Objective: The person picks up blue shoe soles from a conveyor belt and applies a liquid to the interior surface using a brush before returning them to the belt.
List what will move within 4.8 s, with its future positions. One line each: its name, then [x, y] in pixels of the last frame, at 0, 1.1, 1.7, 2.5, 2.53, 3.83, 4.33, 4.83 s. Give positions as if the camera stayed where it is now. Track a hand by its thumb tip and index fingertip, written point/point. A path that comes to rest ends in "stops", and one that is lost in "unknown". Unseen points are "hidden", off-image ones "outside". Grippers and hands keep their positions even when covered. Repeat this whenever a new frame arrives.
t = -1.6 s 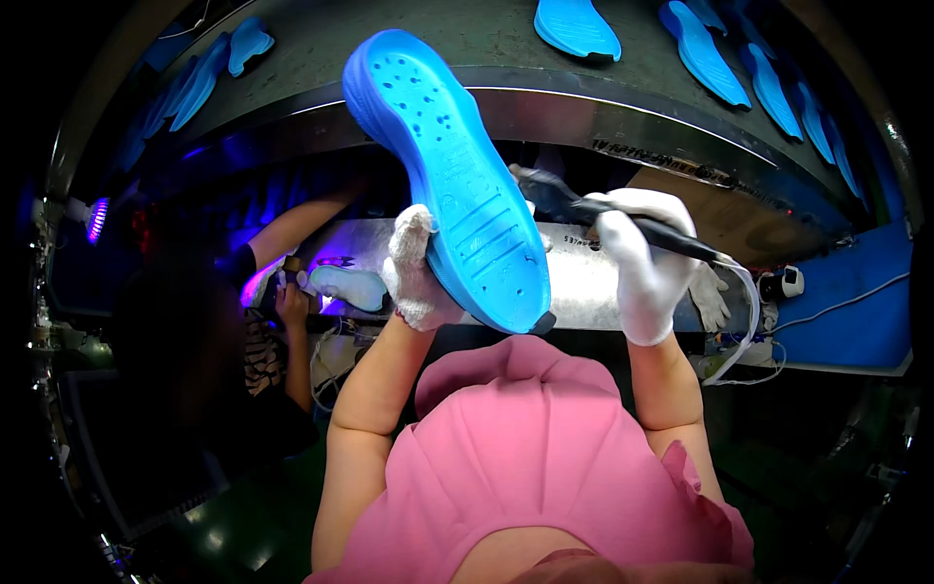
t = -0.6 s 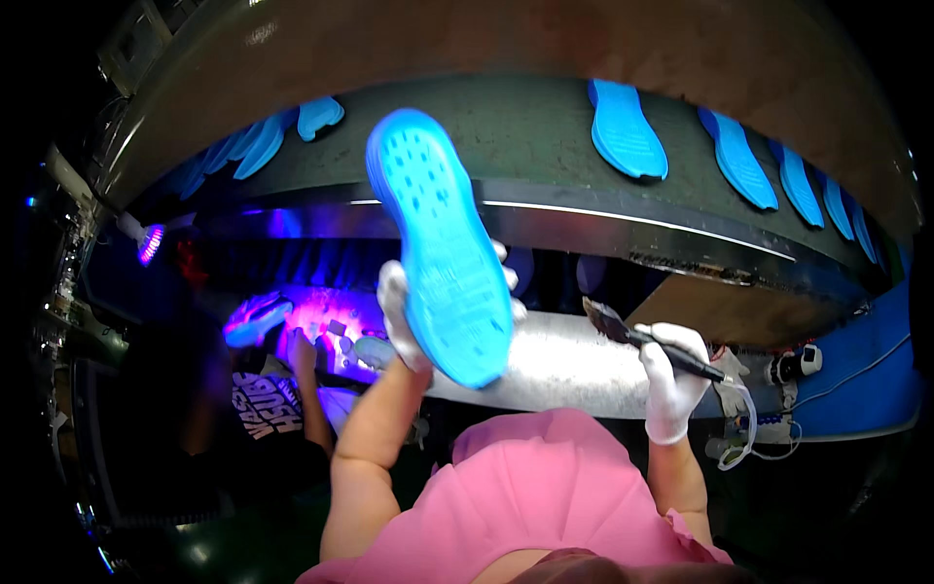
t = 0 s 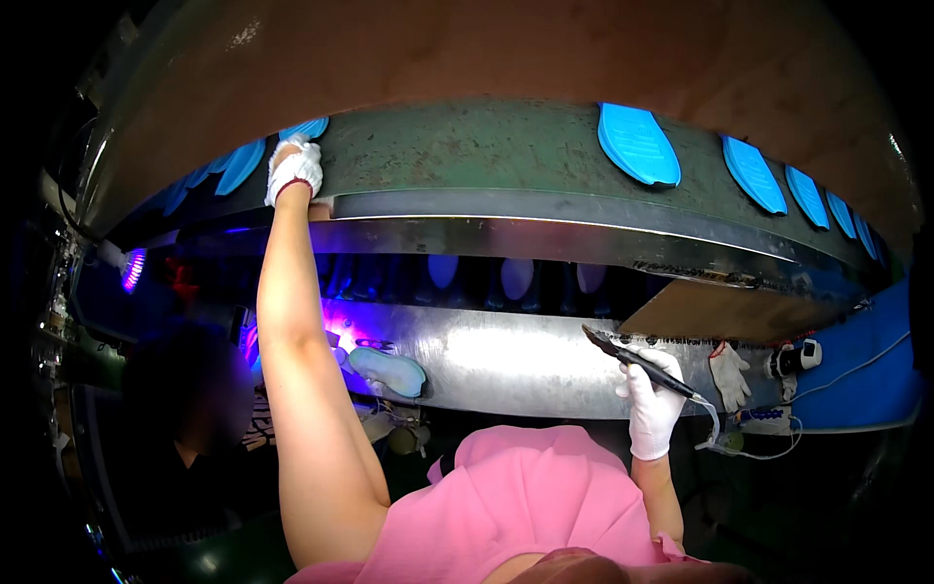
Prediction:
black brush with feed tube: [639, 364] [579, 270] [603, 370] [542, 426] [555, 410] [575, 414] [595, 407] [725, 214]
blue shoe sole: [304, 128] [521, 293] [547, 310] [517, 307] [523, 306] [541, 334] [524, 317] [546, 136]
left hand: [312, 138]/[303, 131] [428, 316]/[513, 279] [454, 322]/[547, 295] [436, 285]/[546, 273] [436, 283]/[547, 272] [494, 260]/[524, 270] [448, 243]/[517, 293] [473, 154]/[564, 167]
right hand: [631, 366]/[640, 351] [556, 281]/[573, 261] [561, 369]/[572, 354] [523, 423]/[527, 406] [524, 425]/[527, 405] [576, 423]/[568, 416] [592, 412]/[583, 402] [725, 223]/[725, 205]

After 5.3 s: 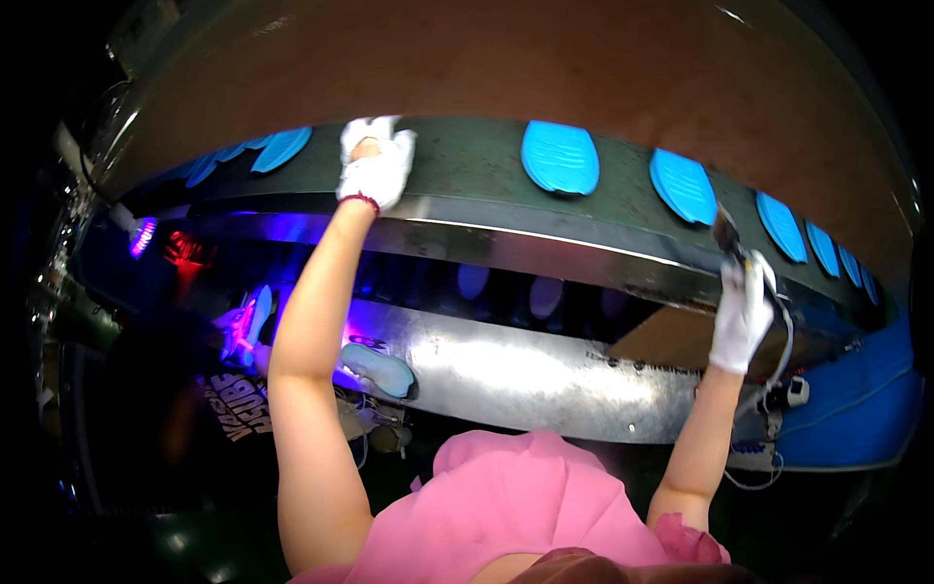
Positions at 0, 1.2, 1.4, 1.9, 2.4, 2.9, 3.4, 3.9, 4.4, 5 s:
black brush with feed tube: [741, 260] [649, 343] [626, 300] [563, 376] [588, 367] [534, 436] [542, 433] [563, 421] [624, 352] [601, 366]
blue shoe sole: hidden [424, 233] [494, 264] [533, 299] [516, 290] [556, 324] [548, 342] [519, 324] [509, 314] [424, 303]
left hand: [404, 131]/[394, 118] [359, 253]/[460, 237] [432, 289]/[535, 280] [475, 330]/[532, 307] [437, 308]/[538, 290] [483, 292]/[534, 300] [500, 313]/[519, 303] [458, 267]/[493, 306] [457, 353]/[497, 325] [401, 378]/[470, 301]
right hand: [747, 271]/[749, 253] [659, 340]/[655, 334] [620, 299]/[620, 289] [539, 367]/[550, 357] [552, 369]/[563, 353] [526, 438]/[515, 426] [544, 435]/[533, 425] [563, 425]/[556, 415] [597, 359]/[607, 341] [574, 365]/[585, 347]

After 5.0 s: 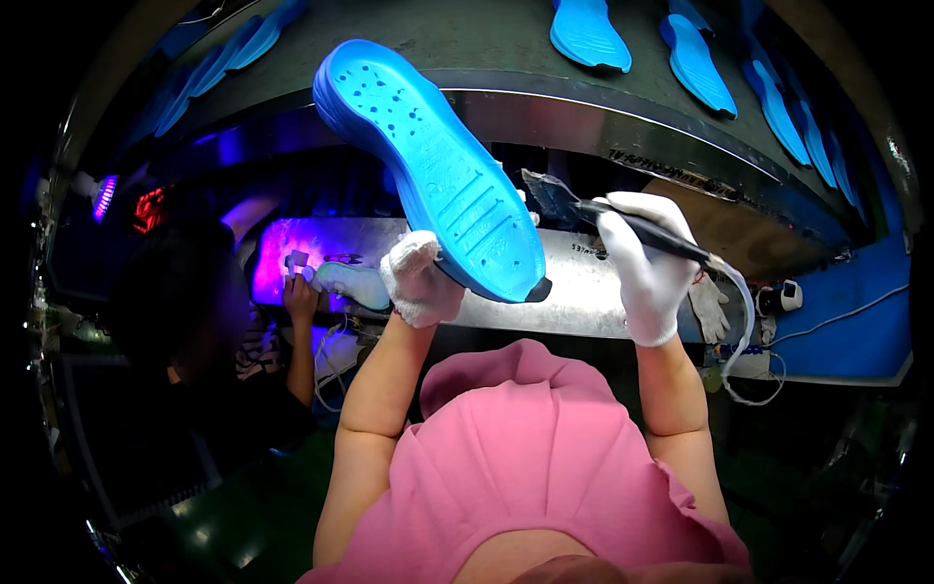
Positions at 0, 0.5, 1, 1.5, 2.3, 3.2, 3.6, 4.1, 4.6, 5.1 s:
black brush with feed tube: [625, 222] [593, 229] [608, 255] [585, 260] [590, 258] [548, 132] [537, 220] [567, 209] [507, 281] [509, 318]
blue shoe sole: hidden hidden hidden hidden [368, 22] [478, 141] [507, 163] [488, 158] [477, 154] [535, 214]
left hand: [419, 248]/[479, 173] [385, 235]/[462, 164] [338, 34]/outside [248, 72]/[244, 70] [357, 37]/[363, 37] [381, 188]/[483, 153] [428, 209]/[501, 184] [398, 210]/[493, 174] [388, 170]/[499, 151] [481, 166]/[496, 178]
right hand: [597, 222]/[606, 203] [568, 233]/[578, 214] [591, 262]/[603, 247] [573, 264]/[586, 250] [577, 263]/[586, 247] [511, 136]/[528, 114] [519, 213]/[519, 195] [533, 211]/[541, 195] [481, 289]/[486, 270] [517, 319]/[503, 310]

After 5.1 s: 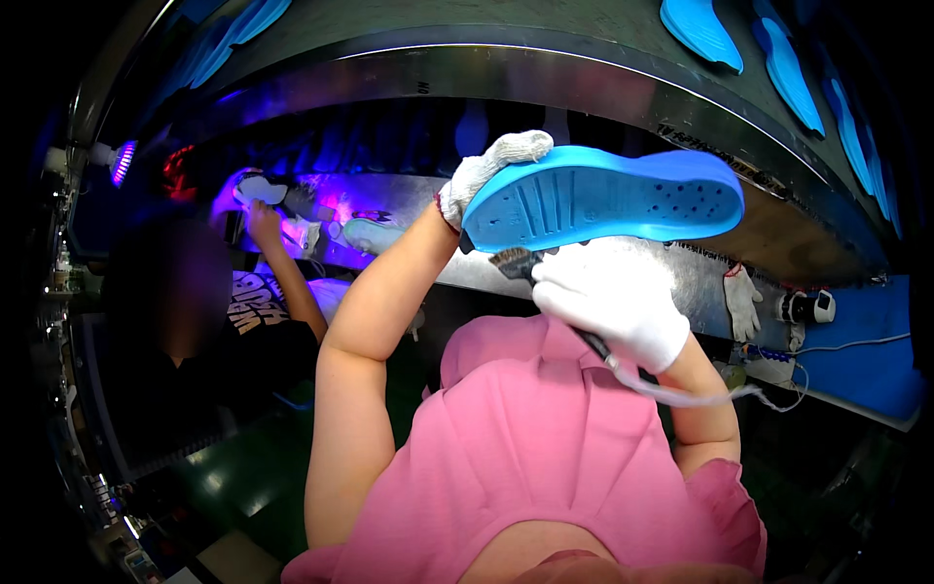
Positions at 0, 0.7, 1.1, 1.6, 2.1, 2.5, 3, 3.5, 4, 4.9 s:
black brush with feed tube: [562, 307] [620, 255] [641, 268] [674, 244] [613, 252] [605, 239] [647, 216] [672, 215] [550, 257] [524, 283]
blue shoe sole: [598, 197] [579, 168] [553, 152] outside stops
blue shoe sole: hidden hidden hidden hidden [205, 82] [291, 19] [327, 14] [388, 74] [473, 106] [510, 116]
left hand: [544, 137]/[558, 152] [512, 91]/[539, 119] [471, 80]/[544, 147] [503, 19]/[557, 45] [247, 53]/[241, 37] [290, 32]/[286, 38] [333, 56]/[324, 56] [315, 118]/[420, 75] [398, 158]/[514, 121] [429, 151]/[537, 119]
right hand: [569, 308]/[557, 297] [622, 273]/[607, 248] [631, 269]/[625, 253] [653, 247]/[664, 230] [592, 251]/[603, 238] [583, 238]/[592, 226] [636, 217]/[643, 210] [671, 214]/[671, 208] [538, 244]/[539, 224] [507, 272]/[504, 264]

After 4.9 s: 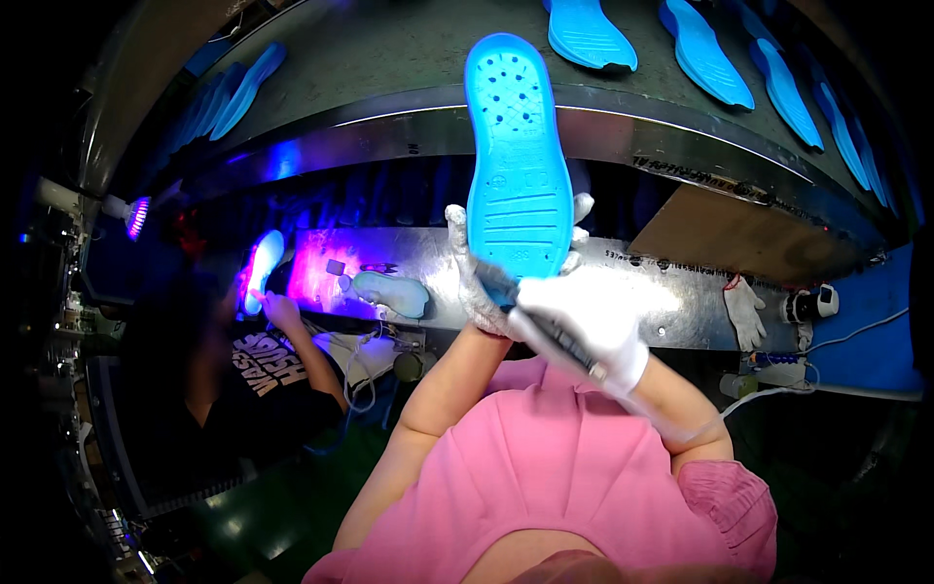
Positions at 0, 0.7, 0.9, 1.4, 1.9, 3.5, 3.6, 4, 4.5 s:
black brush with feed tube: [543, 324] [564, 334] [572, 320] [601, 293] [624, 278] [604, 309] [605, 307] [632, 268] [668, 252]
blue shoe sole: [517, 168] [587, 214] [580, 219] [564, 211] [540, 202] hidden hidden hidden hidden
blue shoe sole: hidden hidden hidden hidden hidden [264, 76] [272, 71] [294, 61] [380, 138]
left hand: [444, 205]/[542, 168] [496, 176]/[575, 196] [512, 180]/[570, 189] [498, 157]/[534, 185] [464, 146]/[523, 195] [250, 105]/[244, 114] [261, 97]/[256, 103] [319, 76]/[308, 79] [307, 166]/[403, 125]
right hand: [526, 316]/[524, 309] [562, 344]/[550, 332] [574, 322]/[563, 311] [600, 300]/[590, 290] [625, 289]/[615, 272] [585, 315]/[598, 292] [588, 313]/[600, 291] [620, 271]/[628, 260] [674, 246]/[670, 236]

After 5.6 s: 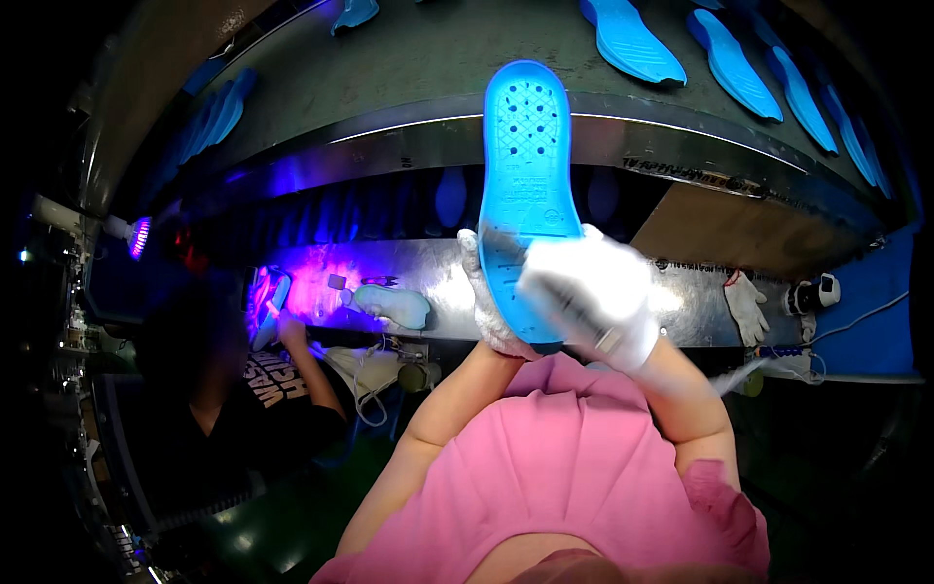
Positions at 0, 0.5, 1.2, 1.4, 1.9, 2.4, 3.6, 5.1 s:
black brush with feed tube: [555, 289] [590, 269] [535, 348] [564, 319] [600, 297] [631, 289] [577, 269] [597, 260]
blue shoe sole: [528, 201] [512, 198] [561, 242] [557, 239] [541, 232] [524, 233] [560, 36] [560, 36]
left hand: [450, 236]/[552, 205] [425, 206]/[539, 171] [490, 185]/[540, 198] [508, 181]/[519, 201] [472, 164]/[519, 199] [424, 160]/[532, 200] [232, 141]/[226, 142] [421, 239]/[515, 197]
right hand: [547, 281]/[542, 273] [546, 295]/[552, 277] [541, 342]/[531, 330] [553, 341]/[544, 330] [590, 321]/[582, 311] [614, 318]/[612, 301] [561, 272]/[575, 257] [554, 262]/[560, 245]

